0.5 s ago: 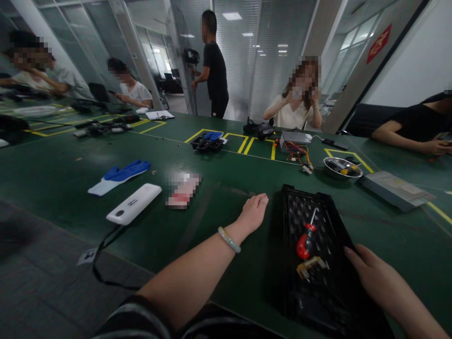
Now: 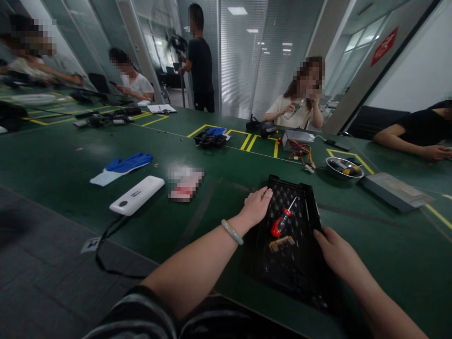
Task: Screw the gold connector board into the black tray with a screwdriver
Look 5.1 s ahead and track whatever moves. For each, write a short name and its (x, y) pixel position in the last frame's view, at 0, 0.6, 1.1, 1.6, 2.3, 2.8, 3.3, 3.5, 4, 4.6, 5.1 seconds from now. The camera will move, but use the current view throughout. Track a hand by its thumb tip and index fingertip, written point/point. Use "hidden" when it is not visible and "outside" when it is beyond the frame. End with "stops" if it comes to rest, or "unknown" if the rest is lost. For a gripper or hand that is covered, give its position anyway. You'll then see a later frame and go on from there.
red and black screwdriver: (283, 219) (279, 220) (334, 207) (338, 218) (338, 223) (348, 220) (347, 223) (331, 230) (365, 223) (339, 215) (369, 222)
gold connector board: (281, 243) (281, 243) (281, 243) (281, 243) (289, 240) (289, 236) (296, 235) (296, 235) (295, 236) (291, 231) (302, 244)
left hand: (270, 189)/(270, 189) (270, 190)/(267, 188) (273, 200)/(264, 192) (274, 206)/(266, 194) (291, 239)/(286, 239) (286, 229)/(283, 231) (289, 265)/(280, 262) (283, 270)/(276, 271) (287, 242)/(285, 243) (283, 234)/(285, 232) (284, 245)/(291, 241)
right hand: (315, 229)/(317, 239) (298, 224)/(277, 215) (321, 213)/(327, 208) (335, 219)/(334, 216) (338, 230)/(336, 224) (346, 227)/(344, 220) (346, 230)/(342, 222) (333, 238)/(331, 230) (356, 229)/(356, 222) (331, 218)/(341, 216) (355, 222)/(361, 221)

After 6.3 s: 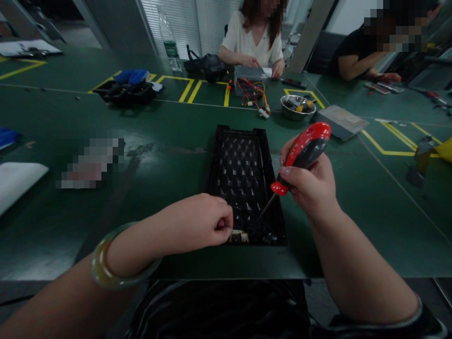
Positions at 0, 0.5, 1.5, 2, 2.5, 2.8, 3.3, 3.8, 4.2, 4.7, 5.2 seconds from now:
red and black screwdriver: (295, 163) (293, 162) (294, 156) (295, 159) (284, 200) (241, 250) (243, 248) (235, 247) (236, 247) (270, 197) (295, 183)
gold connector board: (236, 235) (238, 234) (238, 235) (238, 235) (228, 235) (219, 235) (220, 234) (218, 236) (217, 236) (229, 236) (242, 236)
left hand: (224, 230)/(225, 235) (228, 229)/(227, 234) (230, 227)/(226, 233) (230, 229)/(225, 234) (231, 221)/(227, 226) (225, 207)/(221, 214) (225, 204)/(225, 208) (227, 204)/(225, 208) (226, 203)/(225, 207) (229, 217)/(230, 218) (236, 231)/(234, 235)
right hand: (278, 170)/(285, 164) (276, 168)/(284, 163) (272, 159)/(286, 156) (272, 162)/(285, 157) (255, 208)/(253, 194) (235, 233)/(234, 234) (237, 227)/(234, 232) (229, 229)/(231, 232) (224, 233)/(232, 234) (246, 206)/(235, 190) (259, 183)/(255, 170)

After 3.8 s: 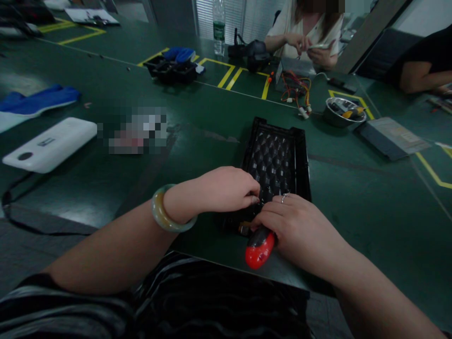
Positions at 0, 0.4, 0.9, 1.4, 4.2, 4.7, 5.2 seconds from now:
red and black screwdriver: (261, 244) (263, 244) (316, 203) (359, 196) (443, 196) (366, 194) (361, 195)
gold connector board: (246, 228) (246, 228) (257, 231) (267, 234) (255, 231) stops
left hand: (257, 199)/(252, 202) (256, 198)/(253, 201) (260, 213)/(259, 214) (264, 228)/(259, 231) unknown
right hand: (257, 225)/(257, 228) (253, 228)/(258, 230) (285, 207)/(276, 188) (310, 186)/(309, 171) (378, 171)/(376, 166) (331, 184)/(322, 180) (328, 184)/(320, 182)

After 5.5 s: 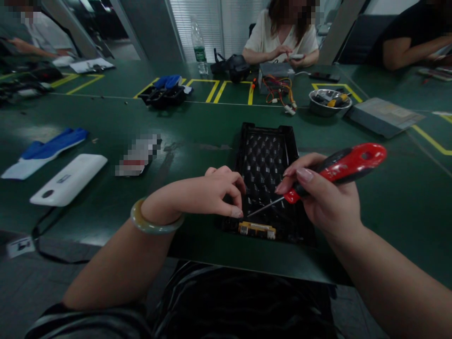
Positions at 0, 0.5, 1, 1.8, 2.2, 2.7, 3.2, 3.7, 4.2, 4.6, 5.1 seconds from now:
red and black screwdriver: (325, 174) (316, 175) (317, 175) (314, 174) (318, 174) (354, 258) (341, 228) (318, 176) (315, 175) (310, 174) (318, 193)
left hand: (242, 215)/(237, 214) (241, 219)/(237, 220) (242, 220)/(239, 220) (241, 218)/(239, 220) (241, 219)/(239, 220) (241, 220)/(239, 219) (243, 217)/(238, 217) (251, 199)/(241, 213) (251, 200)/(241, 213) (247, 207)/(243, 214) (245, 214)/(240, 216)
right hand: (296, 171)/(289, 173) (290, 170)/(282, 173) (290, 170)/(283, 173) (288, 168)/(281, 172) (292, 168)/(284, 172) (282, 252)/(277, 246) (283, 230)/(278, 226) (292, 173)/(287, 177) (289, 170)/(285, 176) (287, 168)/(283, 173) (281, 200)/(282, 190)

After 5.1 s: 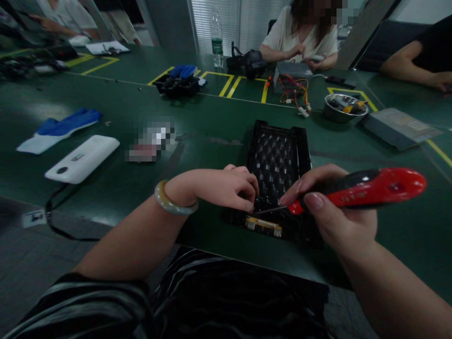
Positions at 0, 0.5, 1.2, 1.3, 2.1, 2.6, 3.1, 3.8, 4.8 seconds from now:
red and black screwdriver: (342, 194) (338, 197) (380, 170) (377, 163) (366, 164) (397, 165) (424, 175) (446, 179) (389, 178)
left hand: (254, 209)/(248, 211) (253, 211)/(251, 212) (250, 213)/(248, 214) (250, 213)/(248, 213) (256, 193)/(259, 189) (267, 201)/(271, 199) (279, 221)/(282, 222) (283, 224)/(287, 222) (280, 222)/(279, 222)
right hand: (300, 198)/(302, 188) (292, 237)/(306, 169) (337, 185)/(392, 140) (334, 178)/(390, 138) (332, 172)/(379, 140) (359, 178)/(409, 141) (396, 187)/(431, 141) (408, 192)/outside (360, 189)/(388, 158)

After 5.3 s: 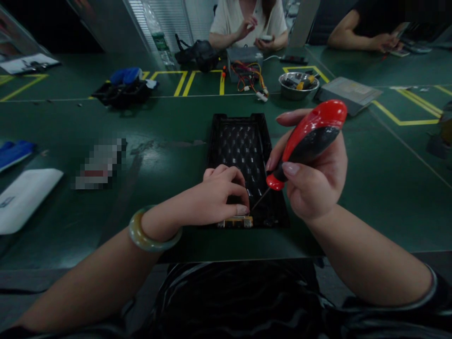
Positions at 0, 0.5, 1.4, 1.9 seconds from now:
red and black screwdriver: (300, 151) (307, 157) (281, 167) (318, 157)
left hand: (247, 210)/(246, 210) (251, 213)/(250, 209) (250, 220)/(249, 207) (249, 218)/(248, 209)
right hand: (282, 165)/(297, 130) (289, 167)/(303, 118) (270, 178)/(269, 138) (309, 159)/(318, 114)

